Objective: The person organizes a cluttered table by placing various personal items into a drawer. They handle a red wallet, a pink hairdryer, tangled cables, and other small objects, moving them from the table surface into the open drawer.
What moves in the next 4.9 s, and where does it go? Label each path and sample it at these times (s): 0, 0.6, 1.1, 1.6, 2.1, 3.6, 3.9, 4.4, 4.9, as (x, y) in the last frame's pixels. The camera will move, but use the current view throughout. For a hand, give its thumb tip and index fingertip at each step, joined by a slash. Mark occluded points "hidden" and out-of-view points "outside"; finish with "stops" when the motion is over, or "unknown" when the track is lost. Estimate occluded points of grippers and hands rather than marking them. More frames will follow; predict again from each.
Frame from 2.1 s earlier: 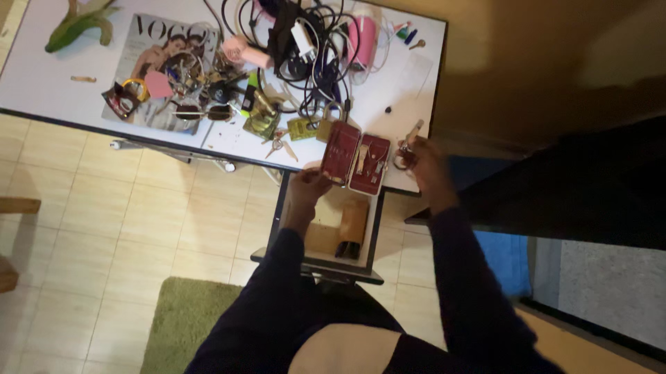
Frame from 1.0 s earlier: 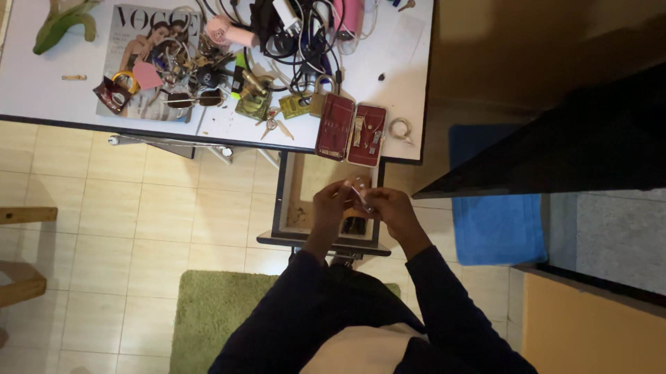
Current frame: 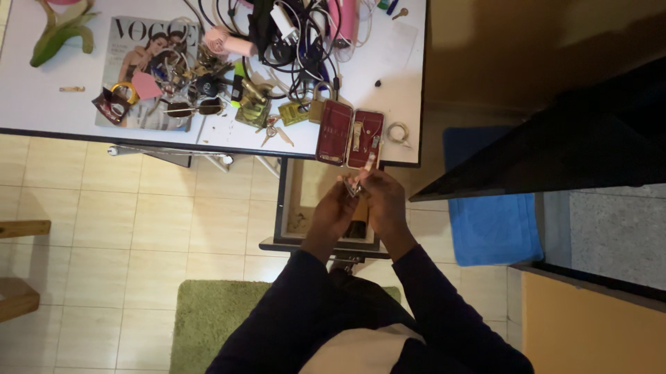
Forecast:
silver nail clipper: (354, 186) (349, 184) (354, 181) (351, 187) (347, 173) hidden hidden (377, 156) (369, 156)
left hand: (338, 177)/(348, 177) (339, 175)/(342, 167) (353, 181)/(345, 171) (349, 179)/(347, 169) (345, 171)/(346, 163) (324, 155)/(324, 151) (323, 154)/(324, 149) (325, 153)/(327, 148) (328, 153)/(331, 150)
right hand: (368, 177)/(362, 176) (360, 179)/(363, 180) (365, 178)/(368, 181) (352, 187)/(352, 180) (343, 180)/(348, 173) (389, 159)/(395, 160) (374, 164)/(382, 165) (360, 152)/(366, 158) (356, 153)/(361, 152)

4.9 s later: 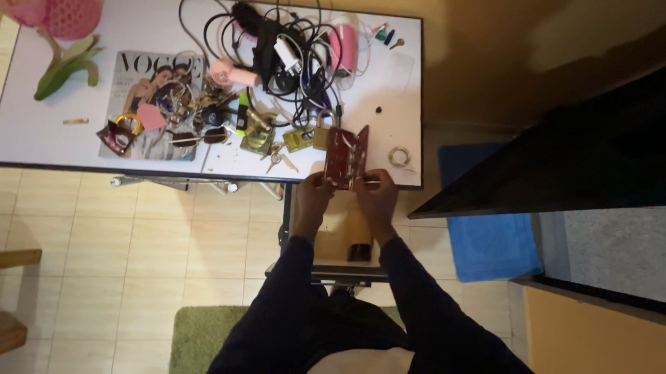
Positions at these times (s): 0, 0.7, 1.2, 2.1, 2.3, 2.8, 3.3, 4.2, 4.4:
red manicure case: (347, 157) (363, 160) (364, 161) (361, 158) (359, 158) (351, 156) (351, 158) (355, 154) (355, 152)
silver nail clipper: (371, 182) (380, 200) (385, 195) (381, 175) hidden hidden hidden hidden hidden
left hand: (329, 178)/(332, 175) (368, 160)/(355, 152) (357, 146)/(357, 146) (381, 148)/(372, 164) (369, 154)/(383, 143) (324, 174)/(320, 161) (321, 174)/(316, 162) (327, 174)/(328, 166) (329, 174)/(328, 165)
right hand: (358, 178)/(364, 177) (381, 187)/(383, 186) (377, 187)/(380, 186) (369, 176)/(380, 155) (375, 158)/(382, 163) (371, 155)/(382, 163) (371, 153)/(379, 154) (340, 170)/(353, 177) (341, 168)/(353, 176)

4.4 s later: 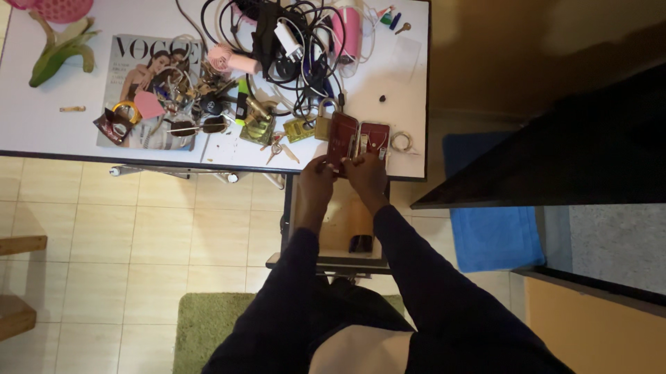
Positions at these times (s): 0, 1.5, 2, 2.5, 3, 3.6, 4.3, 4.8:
red manicure case: (357, 143) (376, 139) (341, 166) (342, 259) (327, 221) (305, 195) stops
silver nail clipper: hidden hidden (377, 145) (371, 147) (371, 147) (371, 147) (374, 145) (353, 167)
left hand: (330, 165)/(329, 156) (382, 170)/(375, 136) (329, 169)/(337, 165) (336, 233)/(333, 231) (307, 256)/(305, 250) (312, 314)/(310, 308) (337, 267)/(333, 259) (333, 268)/(331, 263)
right hand: (343, 159)/(355, 167) (392, 163)/(389, 164) (377, 157)/(385, 161) (348, 236)/(346, 231) (337, 224)/(333, 221) (310, 193)/(314, 195) (366, 149)/(381, 147) (350, 169)/(352, 169)

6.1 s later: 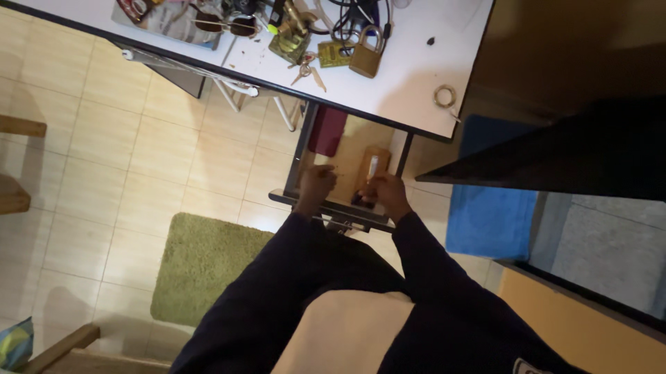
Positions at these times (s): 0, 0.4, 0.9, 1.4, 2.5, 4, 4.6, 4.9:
red manicure case: (328, 131) (328, 131) (331, 137) (334, 143) (333, 135) stops
silver nail clipper: (371, 170) (343, 161) hidden hidden hidden hidden hidden hidden
large brass padlock: (365, 57) (365, 57) (365, 57) (365, 57) (365, 57) (369, 58) (387, 59) (384, 58)
left hand: (335, 173)/(334, 167) (348, 159)/(347, 168) (335, 124)/(333, 122) (337, 123)/(337, 127) (341, 163)/(342, 154) (332, 110)/(329, 104) (337, 109)/(332, 104) (349, 72)/(351, 57)
right hand: (370, 181)/(367, 181) (358, 186)/(357, 185) (374, 203)/(373, 203) (411, 157)/(407, 160) (408, 42)/(415, 31) (359, 66)/(384, 55) (388, 45)/(386, 49) (411, 42)/(397, 44)

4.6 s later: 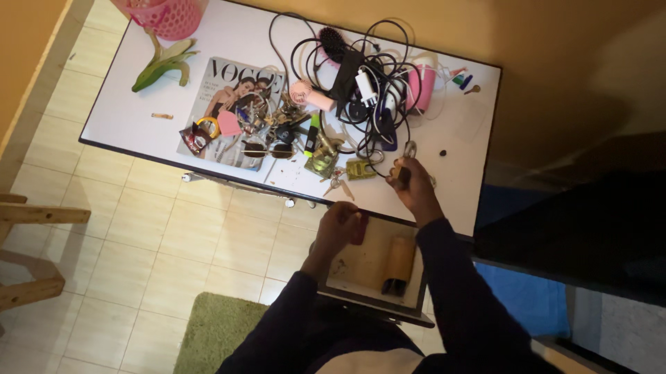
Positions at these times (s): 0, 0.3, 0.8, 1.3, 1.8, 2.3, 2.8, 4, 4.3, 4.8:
large brass padlock: (403, 173) (402, 183) (420, 203) (429, 222) (402, 226) (258, 146) hidden (273, 119) (291, 87) (227, 62)
brass padlock with keys attached: (359, 168) (360, 168) (362, 168) (365, 215) (347, 212) (178, 152) (159, 49) (212, 78) stops
pink plastic basket: (162, 14) (162, 14) (162, 14) (162, 14) (162, 14) (162, 14) (224, 21) (229, 80) (247, 83) (252, 74)
left hand: (358, 216)/(353, 209) (368, 175)/(369, 163) (365, 165)/(358, 148) (349, 187)/(370, 198) (317, 186)/(353, 179) (133, 127)/(172, 116) (127, 15)/(158, 19) (217, 75)/(214, 75) (251, 122)/(248, 113) (244, 122)/(237, 108)
right hand: (403, 158)/(401, 160) (425, 167)/(413, 165) (458, 186)/(428, 179) (469, 197)/(436, 190) (454, 197)/(410, 181) (275, 101)/(253, 112) (254, 52)/(264, 57) (274, 99)/(276, 100) (298, 60)/(300, 69) (271, 68)/(271, 57)

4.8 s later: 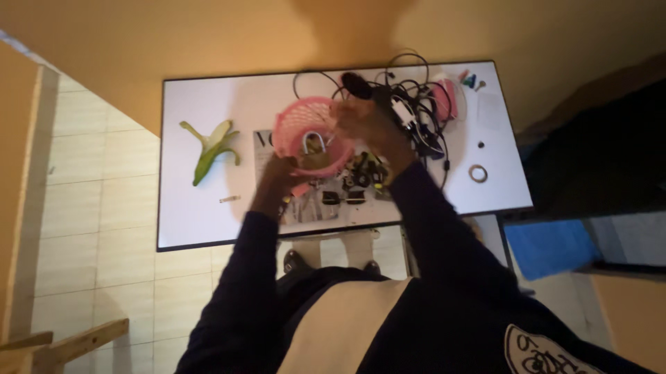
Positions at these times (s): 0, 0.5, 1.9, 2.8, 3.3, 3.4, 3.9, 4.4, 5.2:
greenish brass padlock: (383, 186) (388, 188) (269, 125) (273, 126) (266, 132) (266, 132) (266, 132) (266, 132) hidden
small brass padlock: hidden hidden hidden hidden (377, 161) (378, 161) (372, 163) (361, 171) (278, 126)
pink plastic basket: (314, 137) (273, 123) stops
bunch of keys with black fob: (363, 175) (363, 175) (363, 175) (363, 175) (363, 175) (363, 175) (363, 175) (357, 176) (349, 177)
left hand: (312, 180)/(299, 170) (285, 159)/(275, 148) (281, 132)/(282, 127) (278, 135)/(268, 128) (332, 169)/(325, 161) (336, 171)/(329, 163) (339, 178)/(331, 170) (349, 177)/(342, 167) (267, 114)/(273, 110)
right hand: (339, 128)/(332, 117) (382, 194)/(402, 186) (373, 166)/(379, 158) (376, 172)/(384, 167) (380, 161)/(382, 165) (381, 159)/(382, 164) (373, 167)/(372, 161) (375, 160)/(384, 168) (347, 186)/(360, 175)

